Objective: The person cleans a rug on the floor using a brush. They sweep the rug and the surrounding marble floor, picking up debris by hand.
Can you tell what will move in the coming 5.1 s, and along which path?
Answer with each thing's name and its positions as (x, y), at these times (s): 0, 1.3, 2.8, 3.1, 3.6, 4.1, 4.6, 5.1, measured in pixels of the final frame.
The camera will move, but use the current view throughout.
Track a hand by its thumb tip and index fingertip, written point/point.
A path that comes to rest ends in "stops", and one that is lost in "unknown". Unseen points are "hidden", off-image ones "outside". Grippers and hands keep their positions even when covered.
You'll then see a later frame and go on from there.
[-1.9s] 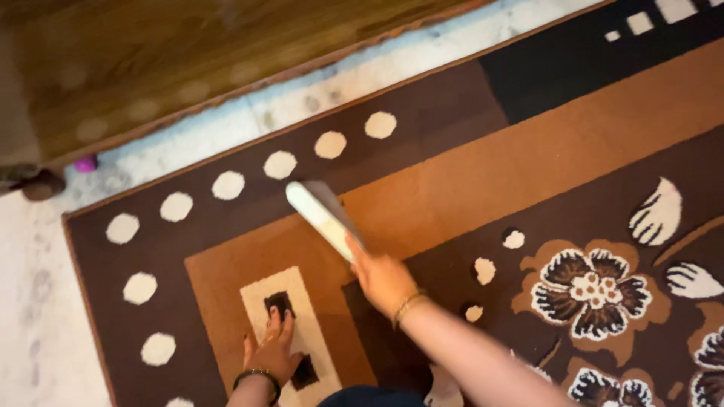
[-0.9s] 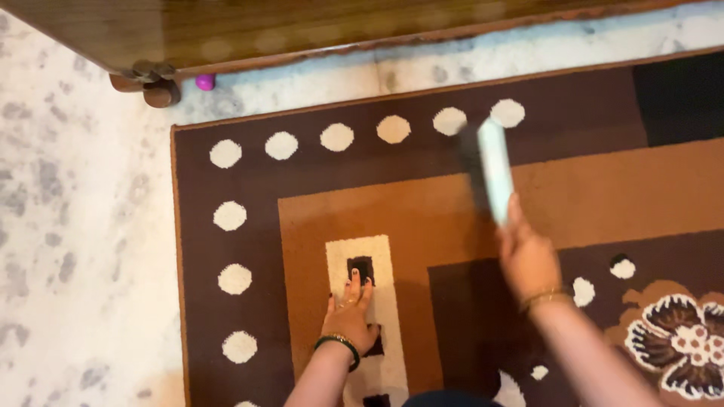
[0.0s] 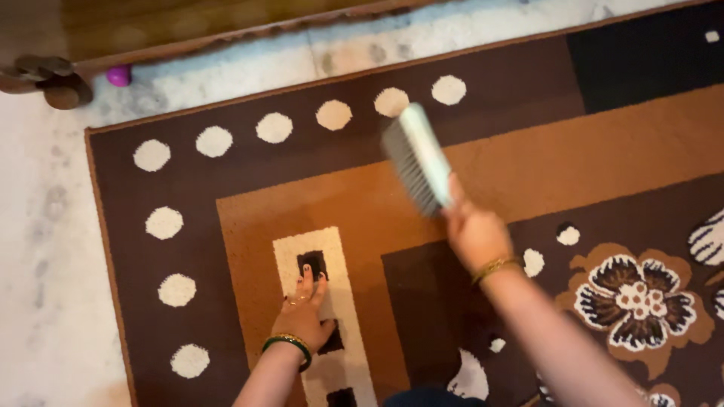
light teal hand brush with grey bristles: (425, 167) (514, 158) (84, 397) outside outside outside (100, 197) (124, 229)
left hand: (332, 323)/(320, 274) (335, 323)/(318, 274) outside/(7, 367) outside outside outside outside outside
right hand: (453, 215)/(458, 182) (516, 210)/(532, 178) outside/(169, 400) outside outside outside (170, 248)/(192, 239) (186, 250)/(210, 242)

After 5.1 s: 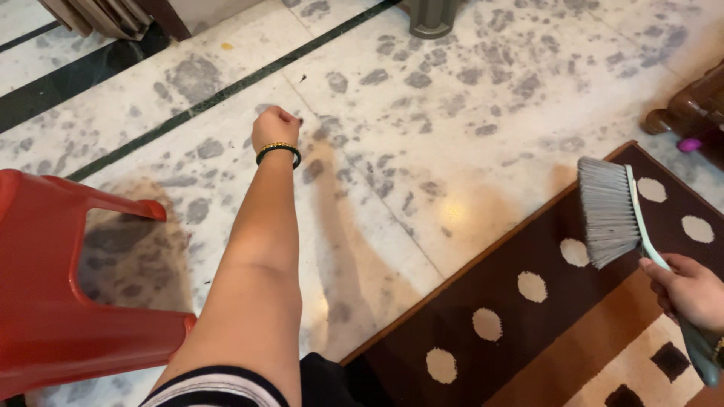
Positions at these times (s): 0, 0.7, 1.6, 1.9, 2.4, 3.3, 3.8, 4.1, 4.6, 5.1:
light teal hand brush with grey bristles: (626, 223) (659, 241) (588, 298) (599, 281) (532, 246) outside (642, 190) (531, 232) (552, 240) (706, 374)
left hand: (290, 120)/(288, 119) (410, 178)/(416, 174) (496, 258)/(517, 223) (500, 237)/(517, 205) (524, 236)/(537, 199) (482, 307)/(501, 253) (480, 305)/(501, 254) (483, 303)/(503, 252) (484, 307)/(506, 254) (492, 270)/(495, 257)
right hand: (645, 264)/(646, 274) (693, 285)/(716, 277) (589, 351)/(584, 349) (613, 355)/(617, 350) (571, 291)/(566, 282) (712, 240)/(716, 232) (645, 240)/(649, 221) (564, 278)/(559, 256) (588, 291)/(585, 262) outside

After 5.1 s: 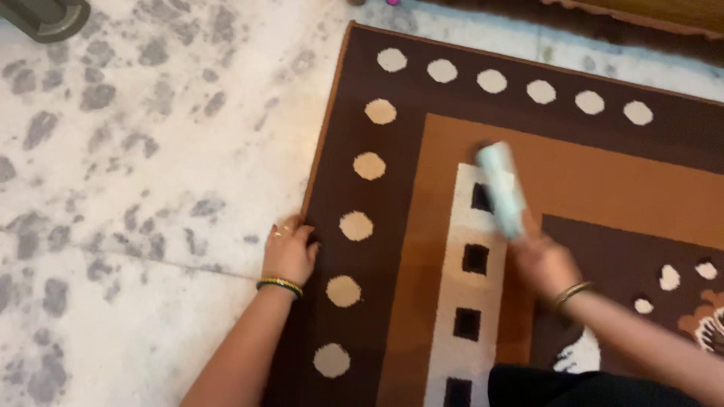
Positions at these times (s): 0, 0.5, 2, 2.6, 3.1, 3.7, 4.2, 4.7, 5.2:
light teal hand brush with grey bristles: (505, 197) (520, 201) (407, 197) (404, 145) (397, 219) outside outside hidden hidden
left hand: (316, 245)/(311, 229) (338, 229)/(327, 236) (319, 206)/(301, 189) (278, 192)/(260, 170) (251, 202)/(241, 190) outside outside unknown
right hand: (515, 249)/(517, 229) (528, 254)/(528, 231) (451, 254)/(449, 245) (445, 186)/(439, 176) (425, 268)/(425, 258) outside outside unknown

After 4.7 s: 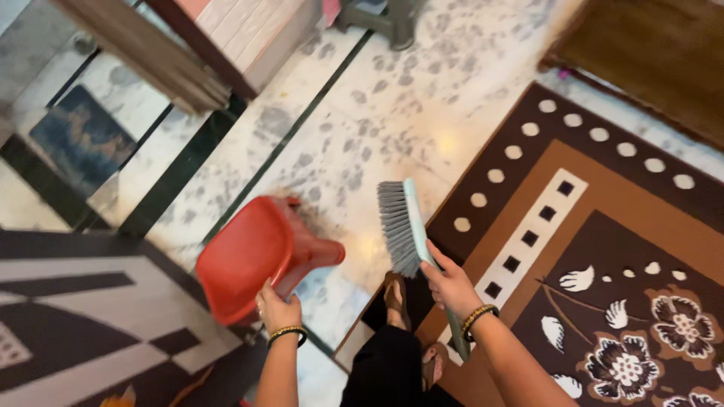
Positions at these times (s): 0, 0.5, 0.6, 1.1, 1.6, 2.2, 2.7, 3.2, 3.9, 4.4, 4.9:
light teal hand brush with grey bristles: (409, 235) (377, 264) (381, 260) (387, 282) (391, 292) (448, 305) (652, 374) outside outside (542, 300) (530, 285)
red plastic stool: (258, 256) (246, 263) (250, 259) (246, 256) (222, 255) (331, 250) (492, 280) (645, 354) (685, 346) outside outside
left hand: (291, 295)/(266, 279) (256, 326)/(224, 308) (263, 316)/(231, 297) (268, 303)/(254, 289) (224, 306)/(215, 295) (317, 312)/(318, 293) (475, 340)/(489, 328) outside outside (487, 301)/(489, 291) (408, 261)/(408, 251)
right hand: (423, 267)/(426, 244) (386, 301)/(393, 272) (390, 298)/(396, 268) (393, 315)/(402, 296) (397, 325)/(408, 304) (418, 338)/(450, 323) (574, 397)/(587, 395) outside outside (543, 327)/(543, 333) (512, 291)/(506, 304)

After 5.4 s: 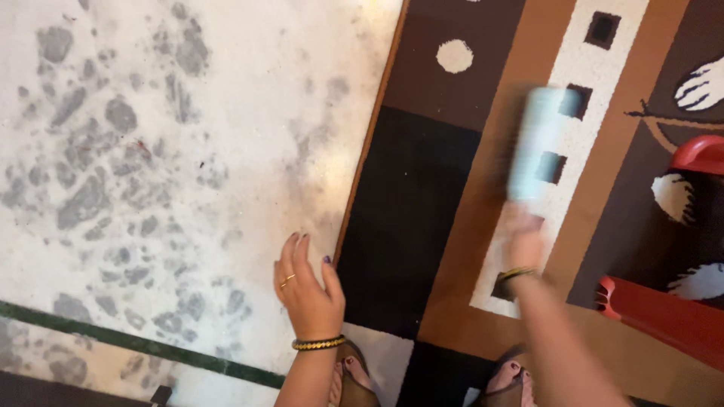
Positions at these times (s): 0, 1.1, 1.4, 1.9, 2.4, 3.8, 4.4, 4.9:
light teal hand brush with grey bristles: (531, 153) (658, 56) (364, 108) (455, 33) (428, 98) (531, 102) stops
left hand: (326, 259)/(303, 235) (370, 232)/(347, 187) (413, 233)/(344, 166) (417, 235)/(344, 168) (417, 219)/(347, 154) (383, 175)/(379, 175) (389, 181)/(386, 179) (391, 180)/(388, 177)
right hand: (510, 209)/(502, 225) (600, 117)/(584, 136) (420, 143)/(428, 147) (465, 100)/(477, 120) (441, 152)/(451, 167) (526, 151)/(499, 179) stops

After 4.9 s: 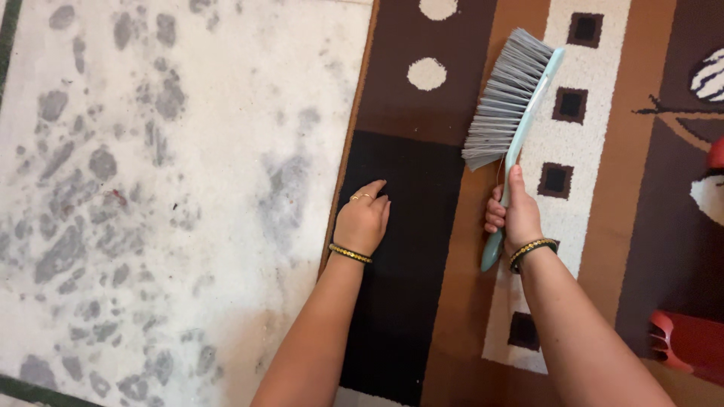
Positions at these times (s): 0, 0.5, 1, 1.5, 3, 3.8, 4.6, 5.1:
left hand: (387, 201)/(383, 199) (386, 200)/(385, 198) (387, 205)/(382, 196) (379, 204)/(389, 197) (362, 191)/(359, 188) (379, 211)/(380, 177) (378, 213)/(374, 172) (379, 212)/(374, 172)
right hand: (519, 165)/(497, 196) (518, 164)/(497, 194) (520, 165)/(500, 194) (518, 162)/(498, 193) (520, 163)/(499, 191) (425, 199)/(425, 184) (391, 205)/(393, 199) (438, 131)/(440, 132)

